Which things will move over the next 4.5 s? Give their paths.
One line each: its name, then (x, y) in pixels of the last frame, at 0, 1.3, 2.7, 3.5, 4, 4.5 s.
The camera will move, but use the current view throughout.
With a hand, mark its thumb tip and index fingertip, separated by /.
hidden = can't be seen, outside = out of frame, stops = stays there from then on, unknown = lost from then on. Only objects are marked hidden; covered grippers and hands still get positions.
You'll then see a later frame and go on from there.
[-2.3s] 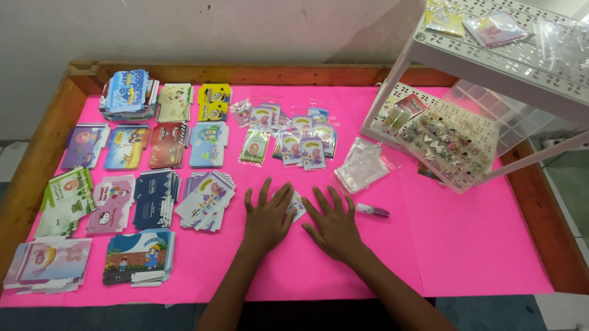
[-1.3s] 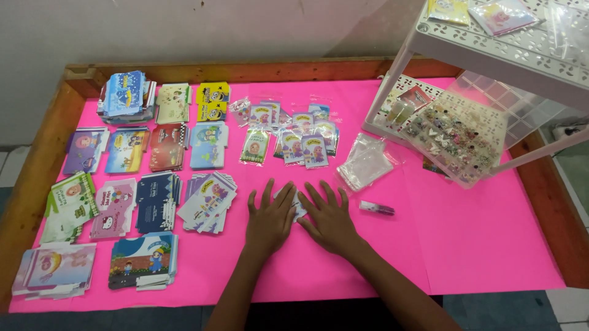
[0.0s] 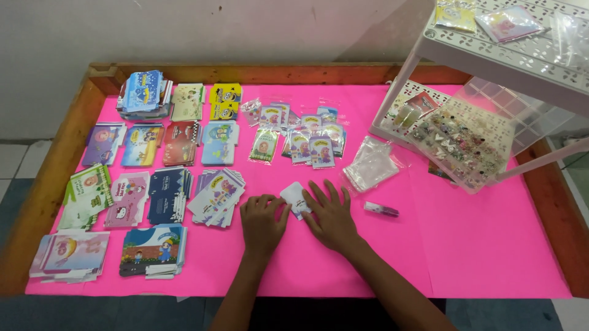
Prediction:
glue stick: (381, 210) (381, 210) (322, 205) (305, 205) (308, 200) (308, 200)
left hand: (290, 206)/(282, 203) (284, 209)/(282, 194) (292, 198)/(290, 194) (294, 236)/(297, 219) stops
right hand: (302, 213)/(303, 193) (303, 217)/(305, 206) (316, 211)/(323, 201) (303, 213)/(306, 199) stops

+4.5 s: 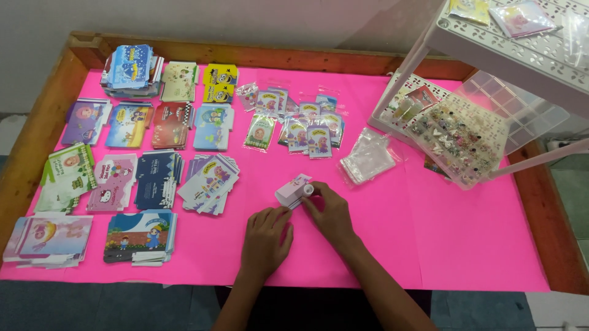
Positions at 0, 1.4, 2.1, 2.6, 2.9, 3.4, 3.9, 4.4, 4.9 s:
glue stick: (306, 191) (329, 183) (323, 198) (319, 184) (335, 190) (382, 196) (388, 194) stops
left hand: (290, 226)/(292, 212) (298, 227)/(295, 206) (300, 206)/(297, 195) (302, 205)/(298, 194) (300, 203)/(298, 196) (294, 203)/(293, 204) (294, 209)/(293, 206) (291, 213)/(290, 206) (297, 207)/(296, 190)
right hand: (303, 199)/(307, 188) (318, 190)/(324, 179) (317, 207)/(318, 192) (314, 192)/(317, 178) (330, 201)/(331, 182) (382, 206)/(384, 191) (314, 187)/(313, 188) (306, 205)/(307, 186) (307, 197)/(309, 189)

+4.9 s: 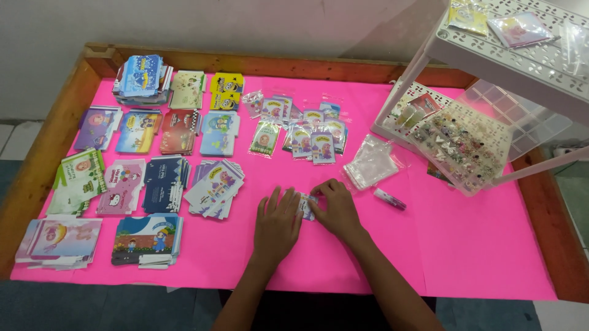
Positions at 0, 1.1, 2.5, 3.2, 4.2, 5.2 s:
small purple cartoon paper envelope: (305, 205) (306, 194) (319, 213) (315, 223) (320, 213) (330, 212)
small clear plastic bag: hidden hidden hidden (368, 171) (342, 156) (300, 196)
left hand: (300, 212)/(299, 195) (299, 199)/(298, 195) (318, 191)/(317, 181) (344, 183)/(345, 185) (337, 160)/(340, 156) (303, 197)/(307, 197)
right hand: (310, 202)/(312, 194) (315, 204)/(315, 197) (322, 207)/(322, 205) (322, 213)/(320, 211) (331, 210)/(333, 207) (336, 210)/(335, 214)

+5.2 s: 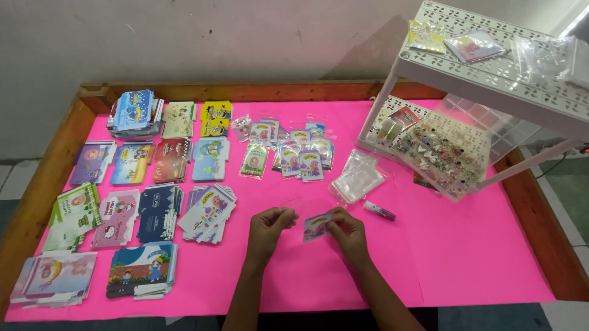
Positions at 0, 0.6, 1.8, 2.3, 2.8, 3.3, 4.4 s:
small purple cartoon paper envelope: (319, 225) (301, 197) (307, 202) (314, 202) (308, 210) (302, 227) (302, 238)
small clear plastic bag: (289, 211) (293, 234) (304, 240) (307, 241) (301, 238) stops
left hand: (291, 212)/(296, 212) (300, 223)/(303, 220) (303, 223)/(302, 223) (305, 224)/(306, 220) (302, 223)/(304, 220) (301, 222)/(305, 218) (296, 222)/(298, 216)
right hand: (325, 223)/(325, 227) (310, 201)/(308, 199) (319, 203)/(320, 203) (314, 202)/(319, 197) (312, 211)/(312, 201) (305, 215)/(303, 209) (312, 228)/(313, 226)

